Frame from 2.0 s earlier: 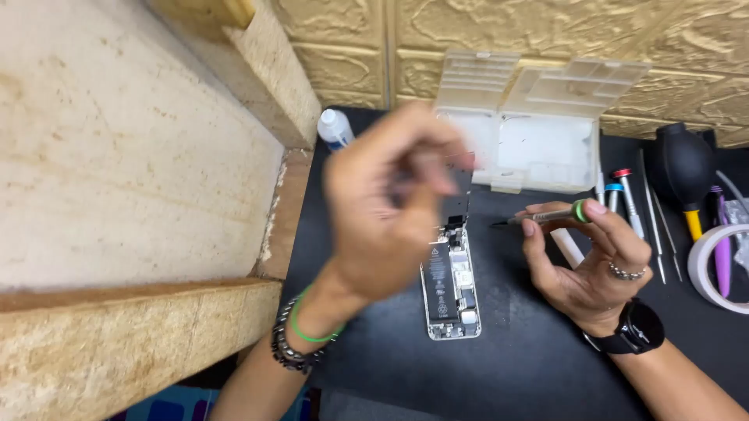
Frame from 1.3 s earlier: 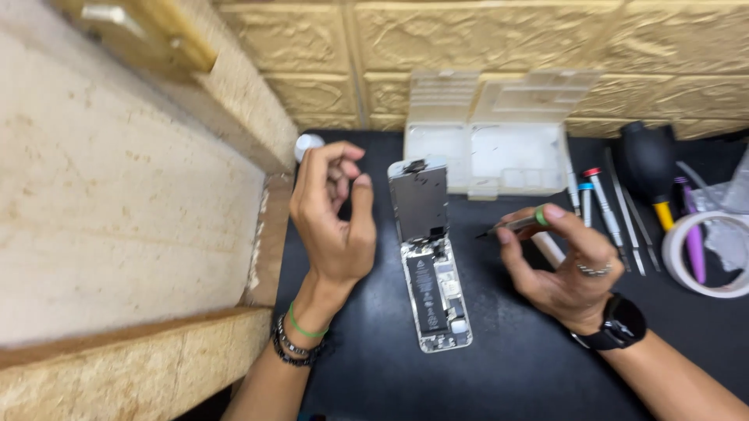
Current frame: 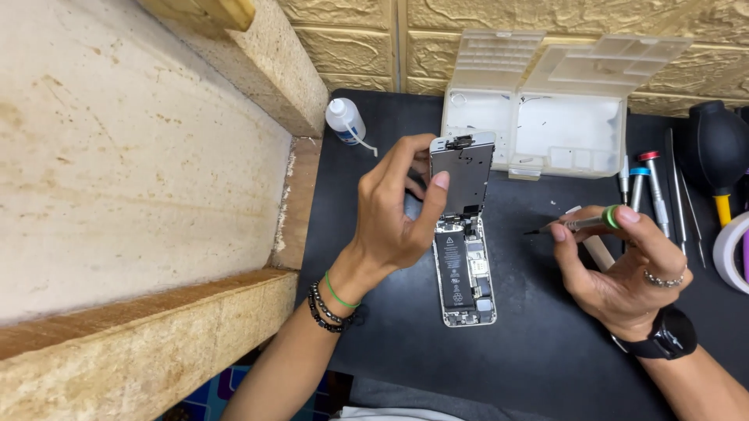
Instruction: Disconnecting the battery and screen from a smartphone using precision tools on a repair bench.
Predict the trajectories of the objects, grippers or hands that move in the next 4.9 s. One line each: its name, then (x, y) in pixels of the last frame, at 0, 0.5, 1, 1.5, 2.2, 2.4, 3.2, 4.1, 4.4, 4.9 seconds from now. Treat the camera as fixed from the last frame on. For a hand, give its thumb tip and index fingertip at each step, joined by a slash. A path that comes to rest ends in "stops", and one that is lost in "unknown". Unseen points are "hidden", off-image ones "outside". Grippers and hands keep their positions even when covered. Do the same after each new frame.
green-capped precision screwdriver: (573, 225) (584, 220) (573, 220) (536, 249) (540, 267) (540, 260) (547, 203) (541, 211) stops
left hand: (441, 175)/(439, 146) (466, 194)/(465, 196) (464, 196)/(461, 196) (469, 197)/(463, 198) (469, 199)/(458, 201) (468, 198)/(451, 202) (456, 216)/(437, 163) (446, 239)/(478, 243) (452, 242)/(485, 250) (456, 238)/(485, 244)
right hand: (560, 221)/(623, 216) (569, 214)/(639, 204) (569, 220)/(565, 171) (496, 258)/(539, 282) (484, 250)/(490, 239) (486, 249)/(492, 254) (496, 205)/(489, 196) (499, 201)/(497, 188) stops

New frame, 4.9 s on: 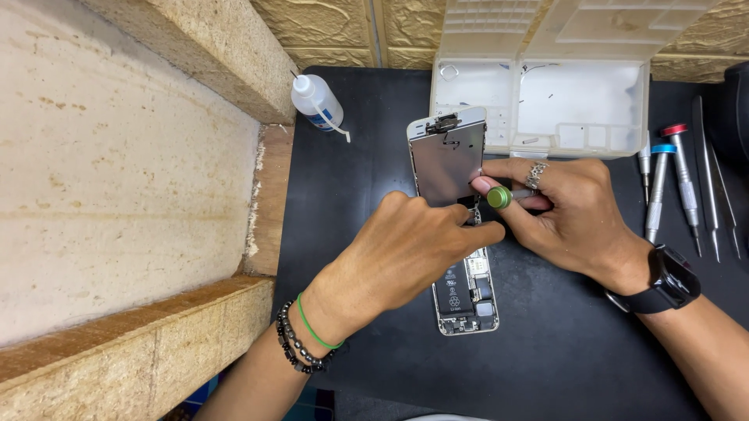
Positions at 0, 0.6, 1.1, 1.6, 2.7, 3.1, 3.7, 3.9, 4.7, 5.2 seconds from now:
green-capped precision screwdriver: (531, 195) (531, 195) (531, 195) (531, 194) (540, 241) (531, 260) (520, 292) (541, 292) (532, 260) (525, 253)
white phone screen assembly: (448, 159) (448, 158) (447, 157) (448, 157) (446, 198) (443, 202) (455, 204) (462, 234) (447, 276) (445, 275)
open phone body with battery: (463, 271) (463, 271) (463, 271) (463, 271) (463, 271) (463, 271) (477, 268) (495, 277) (509, 278) (503, 275)
left hand: (439, 230)/(470, 237) (441, 227)/(464, 243) (446, 216)/(449, 246) (440, 252)/(459, 244) (437, 193)/(451, 180) (431, 195)/(447, 189) (442, 211)/(454, 194) (456, 249)/(475, 208) (459, 321)/(485, 232) (461, 304)/(483, 228)
right hand: (484, 184)/(479, 170) (484, 183)/(480, 170) (485, 184)/(478, 170) (483, 183)/(479, 169) (504, 239)/(501, 230) (483, 249)/(491, 241) (447, 289)/(510, 228) (480, 301)/(512, 223) (510, 257)/(492, 244) (499, 254)/(484, 239)

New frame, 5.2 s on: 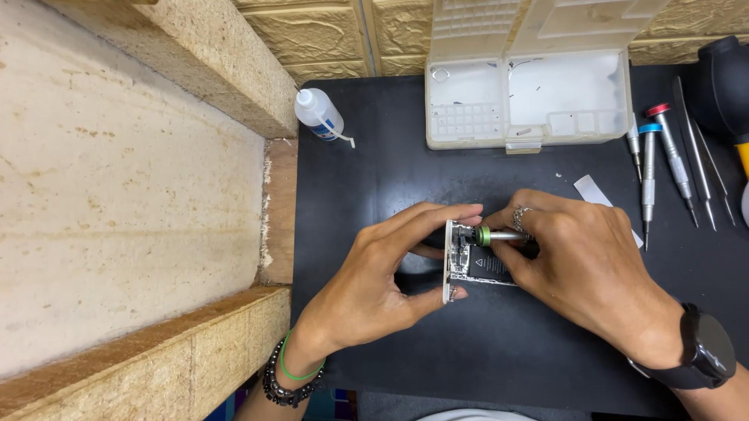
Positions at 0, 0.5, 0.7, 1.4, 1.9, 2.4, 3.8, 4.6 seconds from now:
right hand: (499, 241)/(483, 229) (500, 238)/(485, 228) (500, 239)/(488, 229) (499, 240)/(486, 226) (501, 238)/(489, 228) (501, 239)/(488, 229) (493, 238)/(495, 233) (501, 242)/(497, 219)

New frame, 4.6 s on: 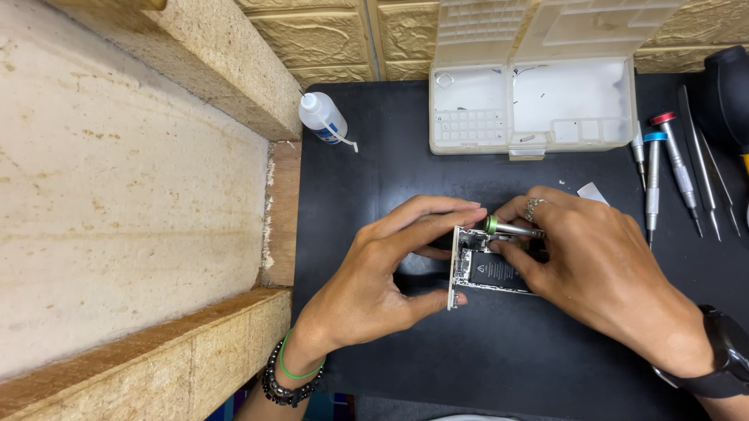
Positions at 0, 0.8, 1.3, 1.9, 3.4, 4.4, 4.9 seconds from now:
green-capped precision screwdriver: (532, 233) (538, 232) (528, 238) (563, 238) (512, 311) (558, 277) (550, 269)
white phone screen assembly: (453, 267) (451, 266) (451, 266) (463, 258) (474, 222) (465, 218) (464, 211)
open phone body with battery: (509, 263) (509, 263) (509, 263) (517, 267) (468, 316) stops
left hand: (465, 294)/(482, 216) (471, 295)/(484, 212) (468, 294)/(482, 212) (463, 290)/(483, 196) (450, 245)/(464, 206) (447, 240)/(449, 235) (448, 234)/(433, 225)
right hand: (503, 248)/(500, 225) (492, 241)/(494, 230) (497, 246)/(514, 246) (530, 246)/(536, 232) (486, 278)/(509, 300) (500, 266)/(518, 262) (492, 266)/(520, 265)

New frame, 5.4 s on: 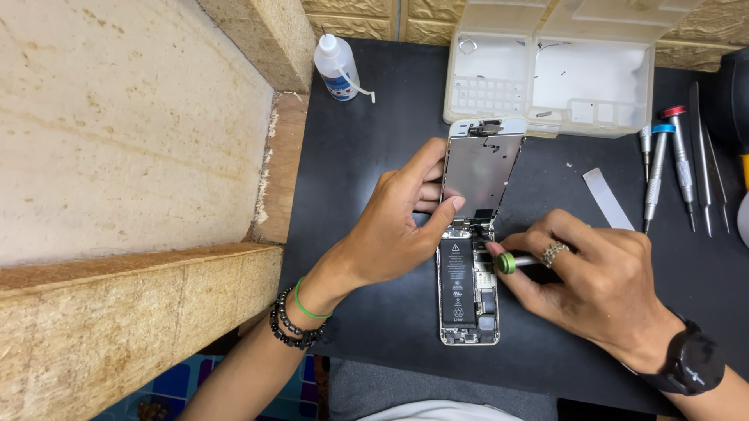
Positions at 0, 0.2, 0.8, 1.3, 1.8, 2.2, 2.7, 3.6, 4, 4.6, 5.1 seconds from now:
green-capped precision screwdriver: (540, 260) (526, 270) (529, 251) (513, 259) (506, 273) (511, 285) (509, 286) (532, 247) (523, 238) (508, 269) (573, 230)
white phone screen assembly: (481, 171) (482, 171) (484, 173) (483, 174) (483, 172) (483, 174) (485, 177) (487, 178) (488, 178) (488, 177) (452, 157)
left hand: (461, 196)/(451, 182) (460, 197)/(452, 184) (459, 198)/(454, 185) (458, 199)/(452, 188) (461, 199)/(445, 193) (459, 199)/(445, 193) (457, 201)/(457, 189) (456, 201)/(458, 194) (458, 200)/(462, 189) (459, 200)/(462, 186) (439, 181)/(442, 152)
right hand: (494, 242)/(514, 251) (486, 245)/(526, 261) (508, 235)/(513, 240) (486, 236)/(513, 248) (486, 240)/(522, 272) (477, 245)/(507, 268) (475, 240)/(508, 271) (512, 233)/(510, 232) (502, 234)/(527, 234) (485, 235)/(514, 266) (521, 218)/(538, 226)

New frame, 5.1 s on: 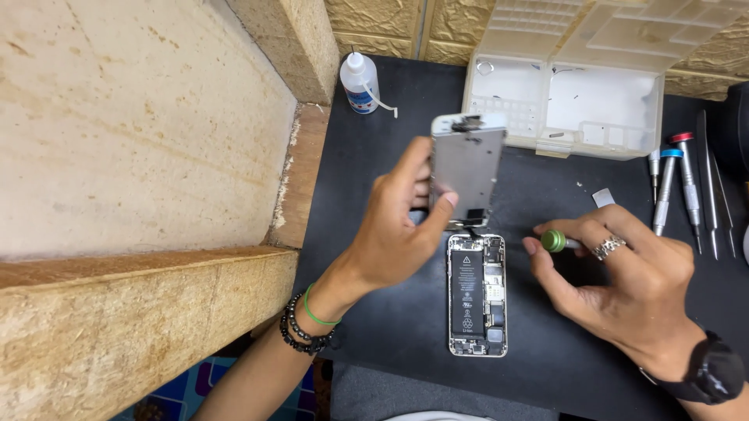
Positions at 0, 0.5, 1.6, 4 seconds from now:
green-capped precision screwdriver: (580, 246) (581, 238) (597, 217) (721, 216)
white phone screen assembly: (466, 171) (380, 183) (364, 202) (378, 220)
left hand: (453, 193)/(458, 166) (365, 194)/(370, 166) (380, 205)/(330, 177) (382, 279)/(375, 269)
right hand: (531, 232)/(547, 240) (561, 226)/(558, 217) (602, 215)/(576, 198) (723, 199)/(711, 187)

